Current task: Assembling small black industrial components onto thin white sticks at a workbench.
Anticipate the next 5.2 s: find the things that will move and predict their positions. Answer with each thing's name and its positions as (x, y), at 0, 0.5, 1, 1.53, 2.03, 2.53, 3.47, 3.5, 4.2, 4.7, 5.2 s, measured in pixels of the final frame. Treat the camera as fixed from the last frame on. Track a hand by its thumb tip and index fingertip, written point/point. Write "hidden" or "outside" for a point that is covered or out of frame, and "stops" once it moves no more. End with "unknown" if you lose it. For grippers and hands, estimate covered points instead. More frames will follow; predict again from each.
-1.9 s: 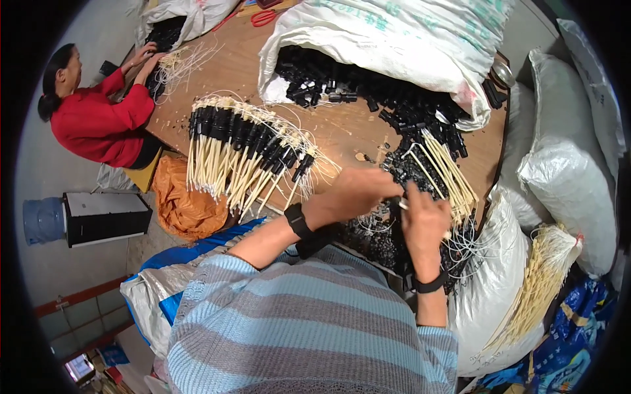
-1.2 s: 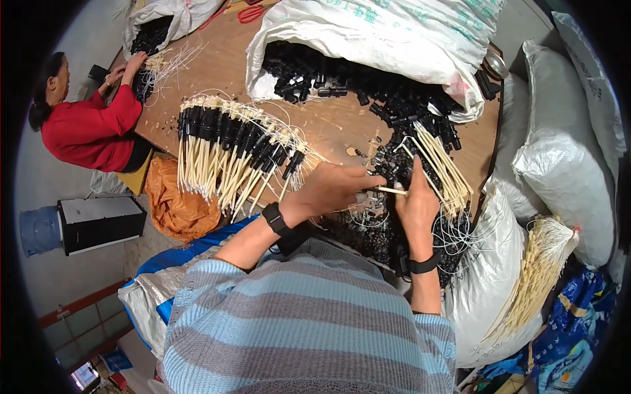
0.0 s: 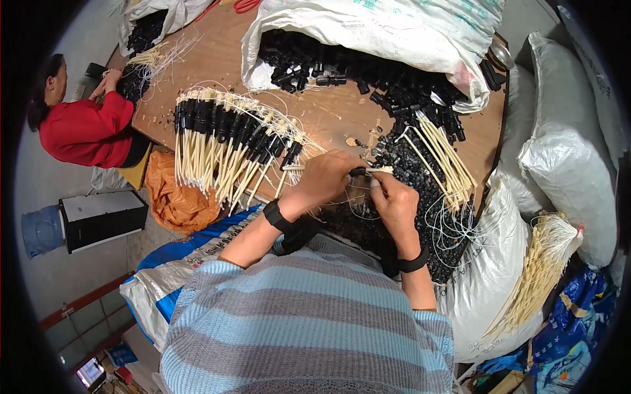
cream stick with white string: (340, 169) (344, 176) (347, 183) (346, 181) (345, 180) (345, 178) (279, 178) (279, 182) hidden hidden hidden
black plastic tube fitting: (357, 171) (360, 178) (366, 186) (374, 178) (369, 179) (365, 181) (283, 146) (280, 144) hidden hidden hidden
cream stick with white string: hidden hidden hidden hidden hidden hidden hidden hidden (431, 151) (418, 156) (380, 167)
black plastic tube fitting: hidden hidden hidden hidden hidden hidden hidden hidden (373, 118) (342, 137) (351, 147)
cream stick with white string: hidden hidden hidden hidden hidden hidden hidden hidden hidden (422, 153) (395, 164)
left hand: (342, 176)/(361, 163) (351, 179)/(366, 170) (354, 143)/(367, 137) (365, 176)/(377, 171) (354, 168)/(363, 163) (357, 187)/(372, 176) (289, 156)/(291, 137) (285, 155)/(284, 132) (365, 126)/(365, 116) (338, 145)/(347, 131) (343, 154)/(361, 143)
right hand: (376, 182)/(375, 174) (368, 186)/(369, 175) (378, 188)/(375, 181) (380, 180)/(381, 174) (374, 186)/(375, 178) (387, 195)/(384, 180) (381, 191)/(389, 170) (363, 205)/(366, 181) (448, 174)/(453, 168) (436, 178)/(442, 173) (404, 189)/(402, 181)

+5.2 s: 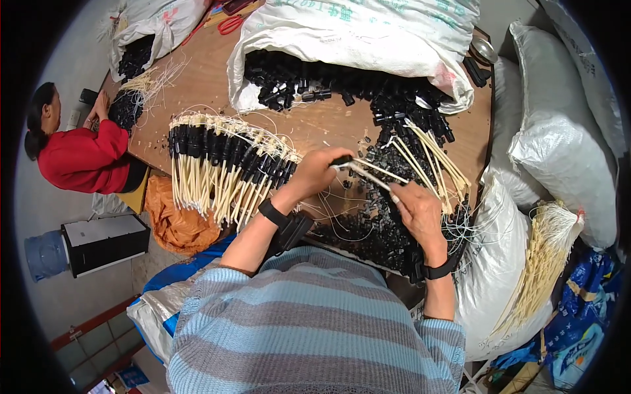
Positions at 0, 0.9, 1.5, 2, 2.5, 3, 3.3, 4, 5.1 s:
cream stick with white string: (371, 177) (366, 182) (333, 182) (327, 165) (319, 181) (316, 186) (317, 191) (340, 206) hidden
black plastic tube fitting: (341, 160) (345, 167) (332, 165) (322, 163) (345, 179) (352, 187) (350, 192) (365, 209) (363, 192)
cream stick with white string: (386, 172) (376, 169) (369, 171) (385, 184) (397, 192) stops
left hand: (334, 167)/(351, 155) (333, 169)/(346, 160) (347, 188)/(361, 176) (330, 174)/(334, 162) (334, 185)/(348, 172) (337, 193)/(357, 177) (343, 198)/(361, 180) (314, 175)/(321, 166) (355, 196)/(366, 184)
right hand: (396, 196)/(393, 188) (388, 203)/(385, 193) (408, 194)/(409, 174) (412, 189)/(411, 195) (370, 193)/(370, 185) (365, 196)/(364, 185) (362, 198)/(360, 187) (376, 209)/(375, 204) (371, 193)/(368, 190)

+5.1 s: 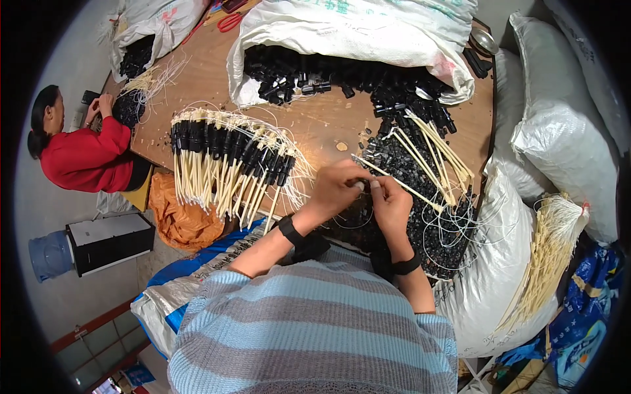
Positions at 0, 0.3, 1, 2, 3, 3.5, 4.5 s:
cream stick with white string: (399, 183) (399, 183) (399, 183) (386, 173) (391, 158) (385, 174) (363, 164)
black plastic tube fitting: hidden hidden hidden hidden (364, 123) (362, 152) (352, 170)
black plastic tube fitting: hidden hidden hidden hidden (321, 115) (308, 139) (308, 139)
black plastic tube fitting: hidden hidden hidden hidden (336, 108) (318, 123) (318, 123)
left hand: (357, 188)/(368, 175) (356, 186)/(363, 178) (353, 195)/(369, 179) (376, 135)/(396, 119) (356, 136)/(371, 133) (354, 155)/(367, 145) (350, 179)/(356, 167)
right hand: (373, 185)/(370, 182) (367, 186)/(369, 180) (379, 198)/(376, 182) (395, 186)/(398, 173) (408, 188)/(407, 182) (398, 194)/(396, 182) (369, 191)/(370, 182)

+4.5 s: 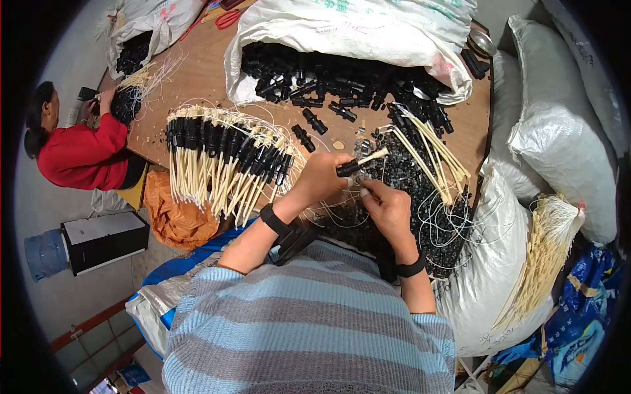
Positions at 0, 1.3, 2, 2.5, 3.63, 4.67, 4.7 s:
cream stick with white string: (359, 163) hidden hidden hidden (336, 167) hidden hidden
black plastic tube fitting: (347, 168) (356, 191) hidden hidden (316, 173) hidden hidden
cream stick with white string: (418, 163) (418, 163) (418, 163) (418, 163) (418, 163) (405, 147) (400, 148)
left hand: (345, 177)/(352, 166) (352, 181)/(365, 177) (370, 168)/(376, 163) (361, 178)/(367, 174) (309, 174)/(316, 165) (319, 145)/(323, 123) (319, 143)/(324, 122)
right hand: (364, 190)/(366, 181) (369, 191)/(366, 182) (389, 181)/(390, 176) (371, 184)/(376, 178) (357, 182)/(358, 170) (427, 171)/(431, 168) (423, 170)/(426, 166)

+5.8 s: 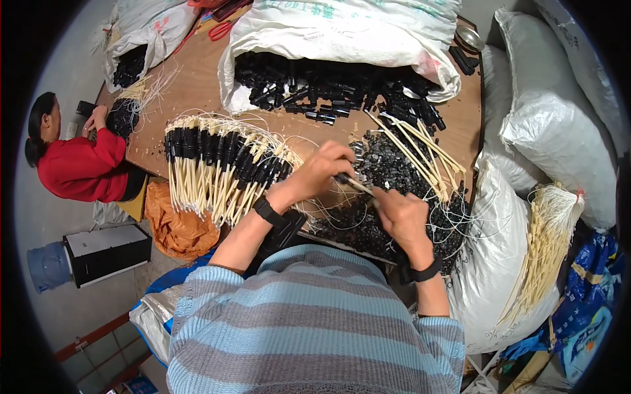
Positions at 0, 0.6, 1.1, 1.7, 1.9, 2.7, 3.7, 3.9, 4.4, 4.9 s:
cream stick with white string: (361, 186) (335, 158) (320, 174) (317, 181) (316, 182) hidden (329, 184) (312, 183) (309, 189) (290, 181)
black plastic tube fitting: (342, 177) (330, 160) (344, 173) (348, 185) hidden hidden (360, 183) (360, 185) (344, 185) hidden
left hand: (325, 168)/(351, 168) (336, 169)/(337, 164) (332, 179)/(346, 164) (342, 189)/(357, 179) (342, 183)/(351, 179) (366, 173)/(380, 163) (354, 193)/(369, 179) (351, 189)/(361, 178) (343, 192)/(348, 181) (337, 191)/(339, 186)
right hand: (381, 203)/(377, 188) (382, 195)/(380, 189) (368, 184)/(368, 179) (358, 189)/(357, 181) (359, 189)/(358, 179) (383, 186)/(380, 182) (388, 193)/(380, 181) (377, 198)/(371, 184) (365, 197)/(358, 184) (352, 192)/(354, 178)

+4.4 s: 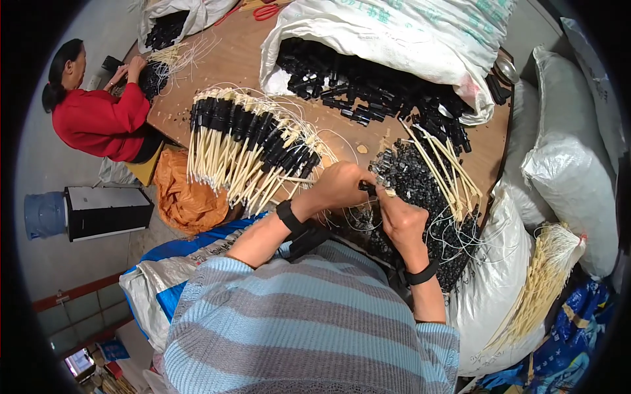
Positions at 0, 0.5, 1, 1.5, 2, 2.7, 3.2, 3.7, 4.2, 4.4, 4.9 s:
cream stick with white string: (333, 185) (316, 173) hidden hidden hidden hidden hidden hidden hidden hidden hidden
cream stick with white string: (432, 165) (432, 165) (432, 165) (417, 163) (387, 186) (386, 164) (350, 173) (346, 186) (343, 208) (347, 204) (355, 195)
black plastic tube fitting: hidden hidden hidden (366, 142) (361, 164) (378, 167) (369, 176) (372, 191) (368, 193) (366, 194) (361, 196)
cream stick with white string: hidden hidden hidden (433, 160) (433, 160) (411, 162) stops
left hand: (364, 193)/(371, 184) (360, 191)/(363, 187) (340, 143)/(348, 124) (359, 144)/(370, 131) (349, 163)/(373, 159) (374, 177)/(378, 172) (356, 179)/(371, 168) (363, 196)/(386, 184) (360, 184)/(372, 181) (356, 207)/(378, 189) (359, 202)/(376, 185)
right hand: (386, 203)/(381, 188) (374, 195)/(378, 182) (401, 187)/(406, 179) (437, 188)/(440, 185) (404, 208)/(405, 199) (382, 198)/(385, 189) (395, 196)/(394, 186) (383, 203)/(382, 190) (377, 204)/(377, 195) (380, 200)/(379, 194) (380, 206)/(377, 193)

